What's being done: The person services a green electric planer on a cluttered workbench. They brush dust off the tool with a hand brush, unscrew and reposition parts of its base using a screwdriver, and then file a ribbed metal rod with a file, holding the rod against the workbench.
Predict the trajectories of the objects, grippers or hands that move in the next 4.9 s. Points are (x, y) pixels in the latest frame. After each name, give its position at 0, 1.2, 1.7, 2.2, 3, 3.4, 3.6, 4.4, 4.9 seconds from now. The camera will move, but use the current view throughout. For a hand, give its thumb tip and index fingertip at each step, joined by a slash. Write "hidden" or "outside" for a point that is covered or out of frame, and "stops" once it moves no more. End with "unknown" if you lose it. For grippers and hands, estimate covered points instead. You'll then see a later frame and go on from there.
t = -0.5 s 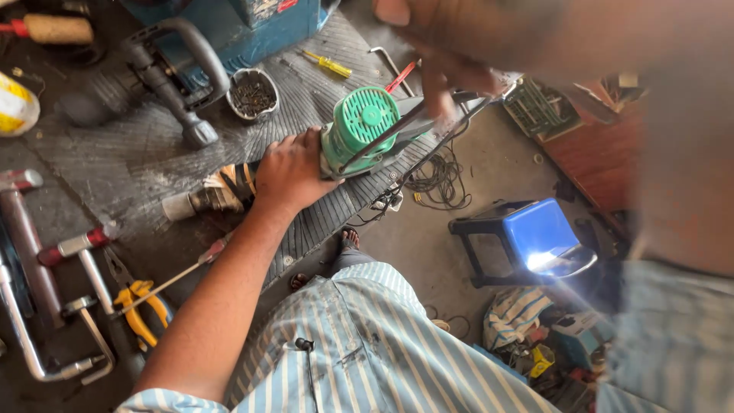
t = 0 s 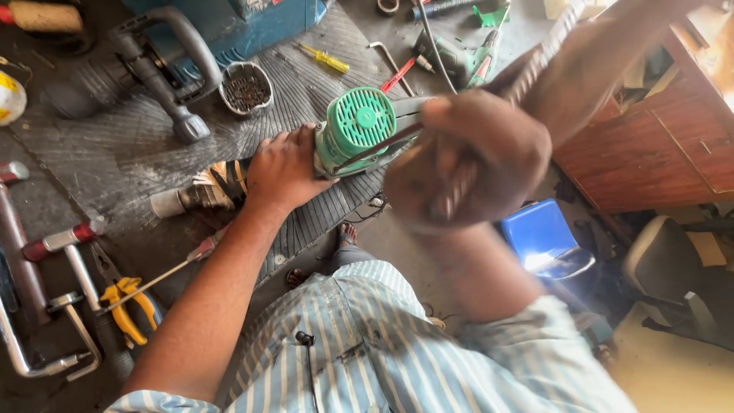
red T-handle wrench with ribbed metal crossbar: (459, 126) (396, 128) (405, 128) (443, 84) (408, 92) (392, 95) (388, 101) (378, 120) (386, 81)
right hand: (426, 139)/(440, 121) (447, 96)/(452, 52) (441, 102)/(425, 52) (408, 154)/(441, 116) (383, 160)/(373, 139) (381, 147)/(381, 130) (383, 151)/(373, 132) (372, 144)/(369, 131) (371, 143)/(367, 129)

